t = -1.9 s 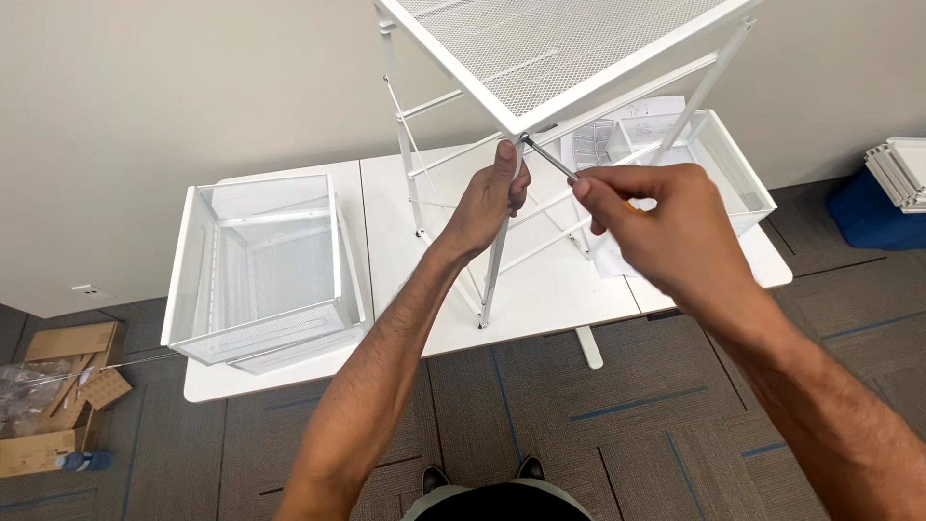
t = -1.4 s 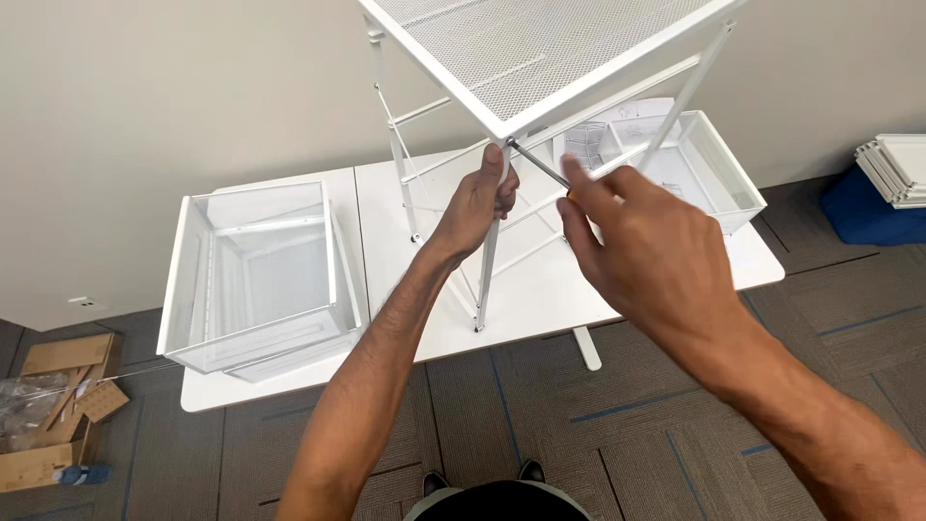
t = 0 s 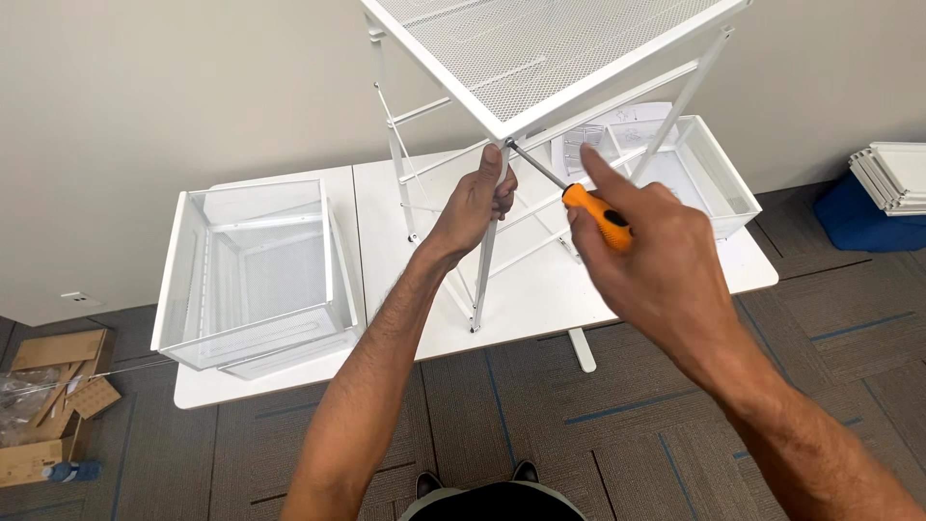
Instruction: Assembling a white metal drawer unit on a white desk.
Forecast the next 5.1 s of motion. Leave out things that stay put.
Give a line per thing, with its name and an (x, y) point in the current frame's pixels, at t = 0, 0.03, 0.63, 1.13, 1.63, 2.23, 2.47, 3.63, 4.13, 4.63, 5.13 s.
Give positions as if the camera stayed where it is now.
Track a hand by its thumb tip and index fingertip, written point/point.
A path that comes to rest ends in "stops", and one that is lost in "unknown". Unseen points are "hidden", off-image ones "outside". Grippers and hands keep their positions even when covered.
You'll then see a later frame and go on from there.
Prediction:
right hand: (577, 222)/(579, 155) (578, 221)/(584, 155) (566, 205)/(578, 200) (562, 190)/(573, 177) (582, 214)/(568, 170) (576, 183)/(566, 205) (560, 198)/(585, 170) (562, 206)/(587, 178) (570, 214)/(574, 153) (584, 200)/(600, 226) (579, 216)/(583, 174)

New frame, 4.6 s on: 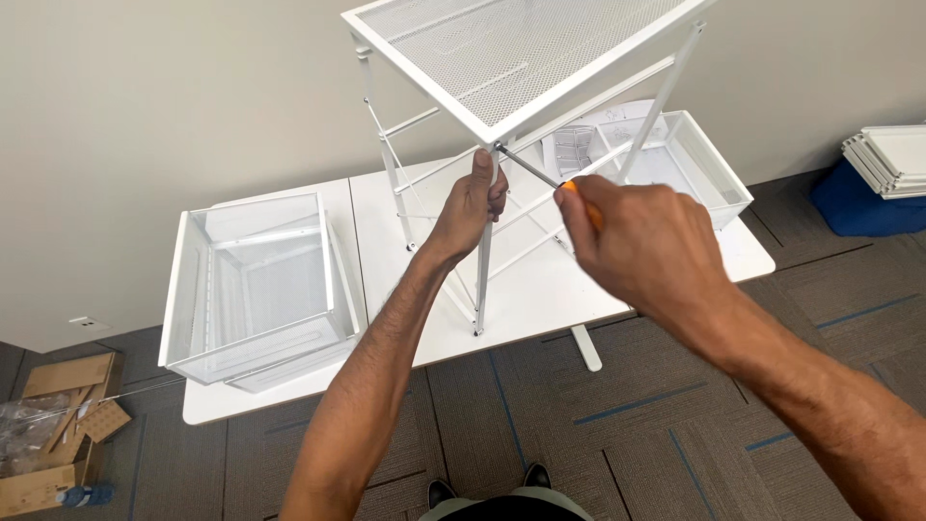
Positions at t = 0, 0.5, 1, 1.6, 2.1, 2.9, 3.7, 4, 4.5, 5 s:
orange-handled screwdriver: (564, 188) (556, 198) (570, 201) (555, 197) (569, 196) (563, 206) (551, 191) (569, 195) (564, 201) (554, 205)
right hand: (566, 195)/(584, 221) (562, 211)/(563, 171) (578, 179)/(557, 206) (547, 208)/(584, 197) (575, 204)/(566, 216) (577, 205)/(556, 177) (567, 203)/(557, 180) (590, 194)/(552, 174) (564, 192)/(549, 219) (565, 222)/(551, 192)

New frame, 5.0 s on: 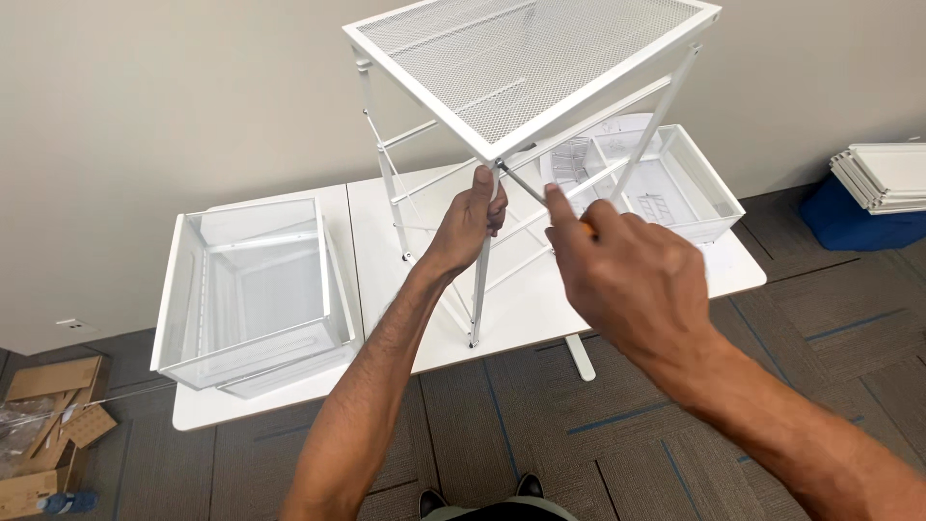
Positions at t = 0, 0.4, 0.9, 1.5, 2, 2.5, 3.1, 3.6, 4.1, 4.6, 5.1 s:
right hand: (569, 229)/(555, 199) (583, 217)/(577, 178) (576, 225)/(570, 205) (575, 218)/(560, 196) (592, 225)/(564, 201) (572, 223)/(571, 187) (566, 221)/(564, 210) (580, 226)/(564, 183) (566, 218)/(558, 204) (568, 251)/(550, 192) (567, 229)/(560, 207)

